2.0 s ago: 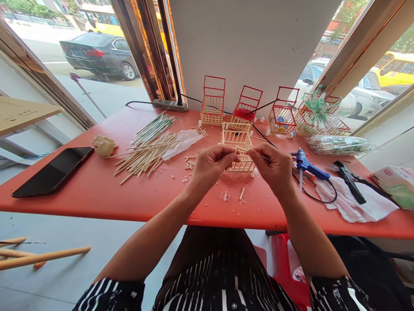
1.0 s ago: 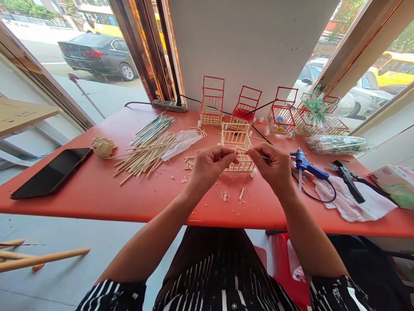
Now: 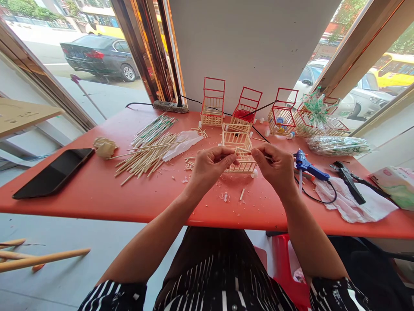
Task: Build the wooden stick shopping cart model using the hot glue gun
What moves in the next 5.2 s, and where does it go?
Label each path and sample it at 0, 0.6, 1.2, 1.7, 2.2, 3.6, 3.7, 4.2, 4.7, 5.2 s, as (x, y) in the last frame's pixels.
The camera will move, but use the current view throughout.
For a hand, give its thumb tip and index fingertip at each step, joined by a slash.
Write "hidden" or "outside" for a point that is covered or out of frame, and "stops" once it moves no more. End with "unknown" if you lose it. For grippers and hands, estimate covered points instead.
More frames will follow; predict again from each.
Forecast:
left hand: (240, 155)/(238, 158) (240, 155)/(238, 157) (240, 154)/(234, 146) (239, 156)/(235, 146) (239, 156)/(236, 146) (240, 153)/(239, 157) (240, 153)/(239, 157) (241, 154)/(238, 156) (235, 151)/(236, 146) (236, 153)/(236, 144)

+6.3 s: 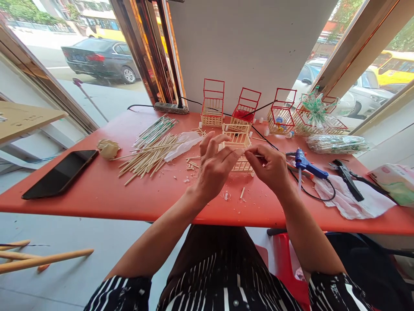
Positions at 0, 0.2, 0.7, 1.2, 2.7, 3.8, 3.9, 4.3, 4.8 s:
L-shaped wooden stick piece: (237, 149) (237, 150) (239, 149) (231, 141) (230, 163) (226, 173) (225, 173) (228, 174) (242, 170)
short wooden stick: (242, 193) (242, 193) (242, 193) (242, 193) (242, 193) (241, 194) (240, 194) (251, 180) (252, 166)
thin wooden stick: (259, 156) (261, 154) (268, 146) (264, 151) (270, 171) stops
left hand: (235, 154)/(247, 151) (233, 151)/(241, 151) (236, 150)/(239, 152) (236, 145)/(231, 142) (234, 163)/(234, 165) (236, 166)/(234, 163) (236, 166)/(234, 163) (239, 166)/(235, 162) (256, 173)/(248, 172)
right hand: (246, 152)/(245, 157) (249, 150)/(251, 156) (261, 141)/(256, 148) (262, 145)/(259, 152) (277, 179)/(272, 180) (241, 189)/(245, 190) (241, 189)/(244, 191) (250, 180)/(253, 185) (254, 164)/(256, 169)

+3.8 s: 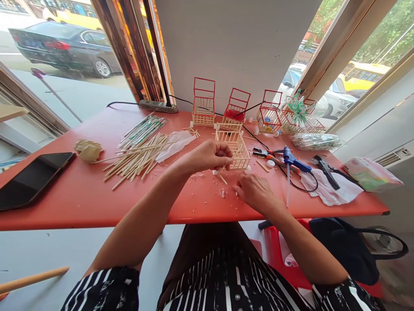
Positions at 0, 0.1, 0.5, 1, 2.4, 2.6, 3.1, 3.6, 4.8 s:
blue hot glue gun: (292, 160) (292, 160) (292, 160) (292, 160) (286, 162) (294, 156) (288, 158) (286, 163) (283, 163)
L-shaped wooden stick piece: (223, 171) (222, 171) (225, 171) (239, 167) (238, 163) (237, 163) (237, 160) stops
short wooden stick: (237, 190) (236, 190) (247, 177) (250, 162) hidden hidden hidden hidden hidden
left hand: (231, 163)/(230, 161) (231, 163)/(230, 161) (235, 163)/(231, 159) (252, 169)/(243, 169) (252, 166)/(238, 169) (250, 164)/(237, 168) (251, 160)/(239, 167) (253, 162)/(239, 167) (251, 159)/(238, 165)
right hand: (236, 186)/(239, 187) (235, 186)/(238, 188) (244, 177)/(247, 181) (249, 161)/(250, 165) (286, 169)/(289, 162) (293, 165)/(295, 157) (289, 160)/(273, 169) (290, 166)/(274, 181) (286, 166)/(273, 184)

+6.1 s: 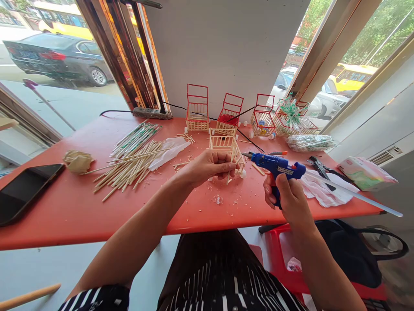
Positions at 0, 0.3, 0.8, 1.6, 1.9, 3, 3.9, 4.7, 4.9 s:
blue hot glue gun: (276, 168) (277, 168) (276, 168) (275, 168) (276, 169) (278, 169) (285, 157) (282, 160) (282, 160)
right hand: (277, 170)/(268, 189) (278, 171)/(270, 190) (276, 171)/(269, 190) (275, 172)/(269, 190) (277, 172)/(269, 190) (280, 172)/(270, 188) (282, 163)/(283, 158) (286, 154)/(283, 148) (266, 163)/(262, 165)

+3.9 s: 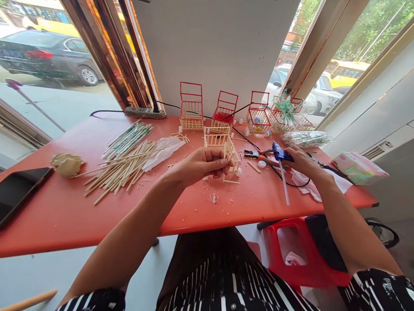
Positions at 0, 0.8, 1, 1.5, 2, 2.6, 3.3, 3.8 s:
L-shaped wooden stick piece: (225, 164) (225, 164) (224, 161) (222, 155) (221, 156) (213, 154) (218, 158) (216, 159)
left hand: (236, 161)/(226, 168) (235, 161)/(227, 168) (234, 159)/(230, 165) (234, 155)/(227, 161) (235, 155)/(227, 159) (226, 150)/(223, 156) (225, 157)/(225, 154) (222, 157)/(224, 155)
right hand: (278, 160)/(279, 154) (281, 151)/(278, 145) (260, 161)/(257, 162) (227, 153)/(229, 151) (239, 146)/(239, 148) (237, 147)/(236, 149) (236, 152)/(235, 156) (235, 153)/(235, 156)

